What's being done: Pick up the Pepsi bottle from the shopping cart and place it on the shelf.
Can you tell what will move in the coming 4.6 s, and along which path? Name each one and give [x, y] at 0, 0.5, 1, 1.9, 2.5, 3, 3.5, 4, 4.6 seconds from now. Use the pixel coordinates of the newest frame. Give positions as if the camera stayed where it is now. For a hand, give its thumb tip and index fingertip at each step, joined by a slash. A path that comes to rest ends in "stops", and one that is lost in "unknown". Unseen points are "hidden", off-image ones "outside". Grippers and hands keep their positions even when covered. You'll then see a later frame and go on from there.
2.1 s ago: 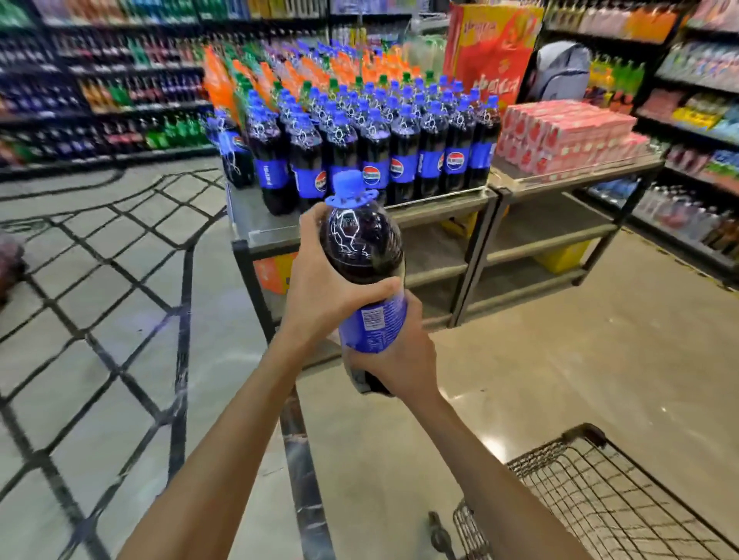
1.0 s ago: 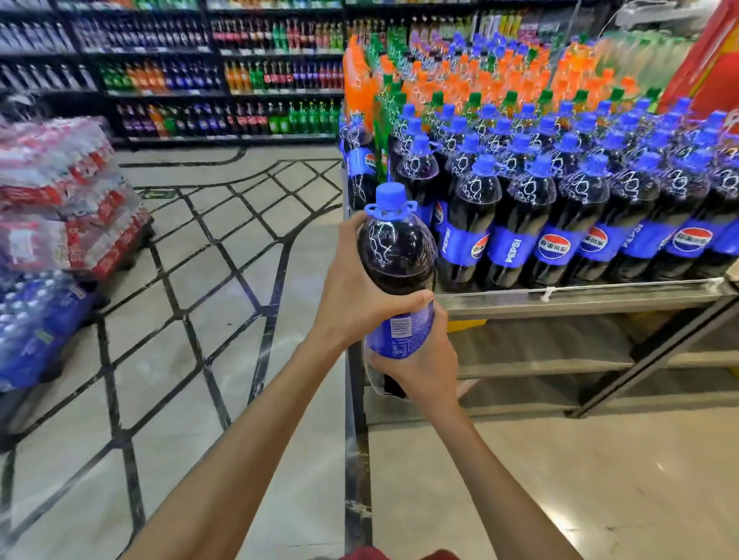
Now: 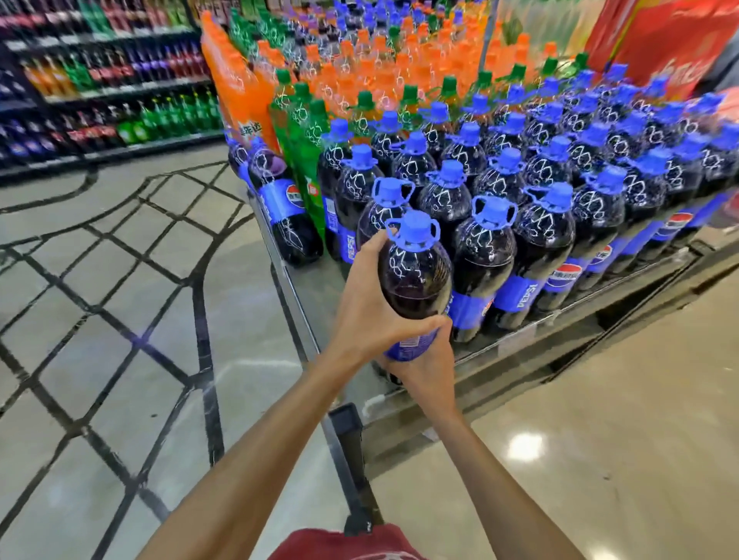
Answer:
large Pepsi bottle: [412, 298] [428, 303] [430, 299] [421, 297] [407, 285] [407, 285] hidden hidden hidden
left hand: [445, 317]/[390, 234] [439, 328]/[408, 247] [442, 319]/[409, 234] [434, 322]/[400, 246] [450, 399]/[457, 362] outside outside unknown
right hand: [373, 360]/[421, 319] [381, 344]/[428, 305] [381, 341]/[433, 315] [387, 346]/[437, 318] [473, 450]/[505, 419] outside outside unknown

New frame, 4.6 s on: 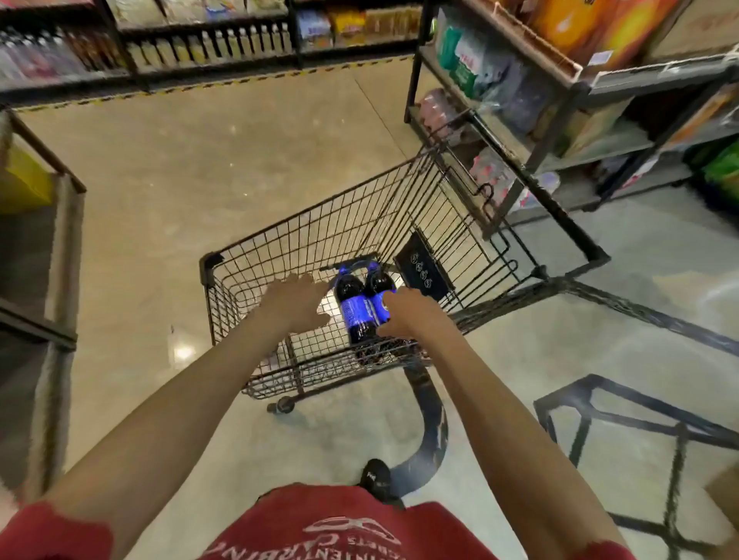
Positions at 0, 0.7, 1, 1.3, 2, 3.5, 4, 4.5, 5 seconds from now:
large Pepsi bottle: [356, 308] [356, 308] [356, 308] [356, 308] [354, 306] [292, 217] [188, 239] outside hidden
left hand: [330, 316]/[327, 287] [352, 282]/[338, 268] [354, 286]/[338, 277] [355, 286]/[343, 287] [362, 289]/[339, 287] [307, 194]/[246, 180] [209, 197]/[69, 188] outside unknown
right hand: [378, 329]/[388, 303] [380, 299]/[384, 288] [375, 302]/[382, 293] [363, 318]/[372, 308] [347, 332]/[370, 316] [310, 268]/[309, 227] [245, 305]/[204, 254] outside outside

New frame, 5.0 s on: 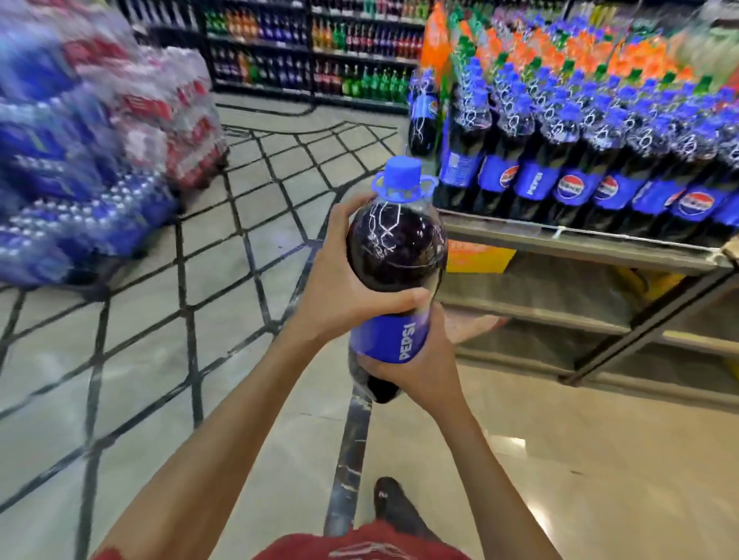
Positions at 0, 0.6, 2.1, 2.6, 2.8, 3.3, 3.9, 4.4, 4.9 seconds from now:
large Pepsi bottle: [395, 286] [338, 167] [424, 115] [440, 124] [438, 121] [439, 135] [438, 143] [436, 145] [437, 152]
left hand: [422, 292]/[378, 202] [352, 157]/[319, 103] [413, 93]/[431, 65] [419, 106]/[447, 76] [414, 99]/[446, 72] [415, 116]/[445, 85] [412, 115]/[446, 90] [412, 120]/[442, 86] [398, 125]/[416, 119]
right hand: [359, 356]/[410, 299] [318, 221]/[352, 187] [389, 135]/[421, 127] [405, 135]/[436, 130] [408, 137]/[435, 117] [407, 143]/[431, 135] [406, 147]/[434, 148] [406, 150]/[433, 144] [404, 154]/[425, 165]

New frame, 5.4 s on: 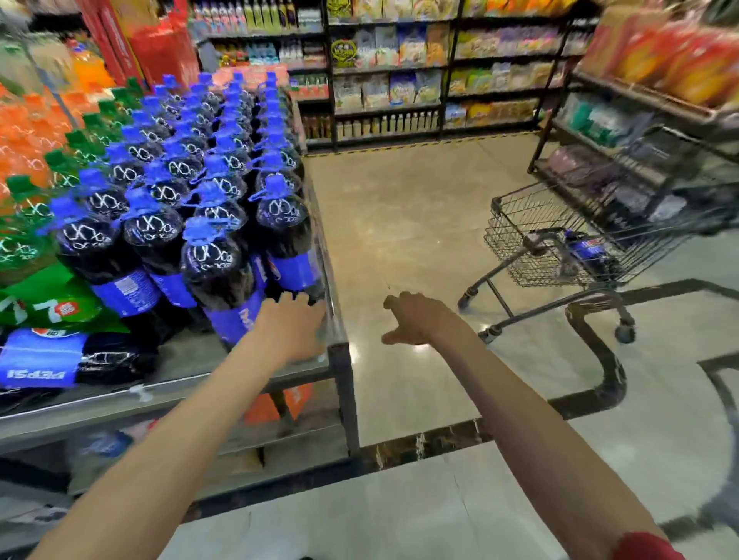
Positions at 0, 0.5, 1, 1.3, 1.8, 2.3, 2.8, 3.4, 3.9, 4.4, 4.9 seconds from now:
left hand: [326, 342]/[317, 306] [560, 322]/[548, 282] [657, 307]/[646, 280] [689, 259]/[678, 239] [716, 233]/[703, 221] [699, 201]/[682, 193] [650, 193]/[635, 190] [620, 204]/[607, 204] [598, 225]/[584, 227] [593, 233]/[573, 240] [591, 239]/[567, 239]
right hand: [382, 337]/[388, 304] [604, 338]/[605, 307] [704, 327]/[705, 301] [716, 286]/[713, 263] [733, 254]/[736, 246] [725, 221]/[717, 215] [672, 198]/[663, 193] [641, 212]/[633, 213] [618, 235]/[613, 236] [597, 255]/[600, 255] [587, 257]/[595, 259]

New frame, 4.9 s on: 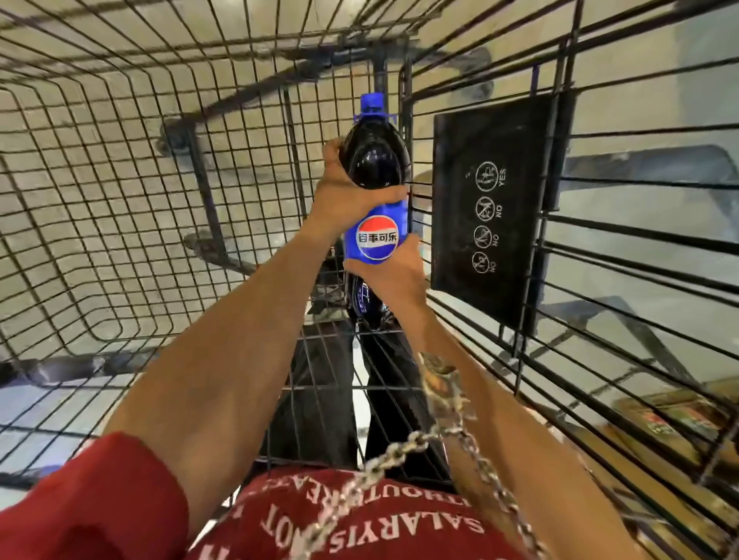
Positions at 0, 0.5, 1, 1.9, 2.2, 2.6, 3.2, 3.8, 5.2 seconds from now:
large Pepsi bottle: [375, 217] [355, 222] [306, 226] hidden hidden outside outside outside hidden
left hand: [403, 196]/[353, 148] [374, 203]/[324, 156] [328, 208]/[238, 133] unknown
right hand: [344, 263]/[394, 241] [325, 270]/[371, 239] [269, 316]/[323, 247] unknown

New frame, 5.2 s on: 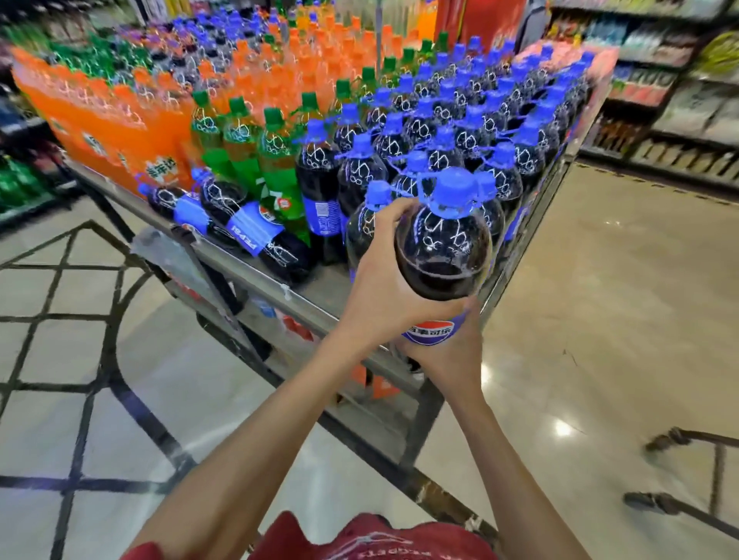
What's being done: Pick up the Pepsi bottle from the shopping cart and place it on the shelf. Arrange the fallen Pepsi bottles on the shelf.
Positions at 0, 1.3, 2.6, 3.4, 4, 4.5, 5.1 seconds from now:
large Pepsi bottle: [440, 275] [455, 283] [447, 280] [422, 299] stops
left hand: [476, 300]/[424, 203] [452, 313]/[424, 222] [431, 308]/[415, 229] [254, 339]/[256, 303] [183, 269]/[177, 253] [215, 207]/[202, 206] [226, 193]/[210, 194]
right hand: [392, 338]/[442, 297] [403, 322]/[443, 306] [398, 328]/[441, 301] [317, 365]/[345, 328] [244, 277]/[261, 252] [249, 246]/[271, 218] [246, 258]/[281, 221]

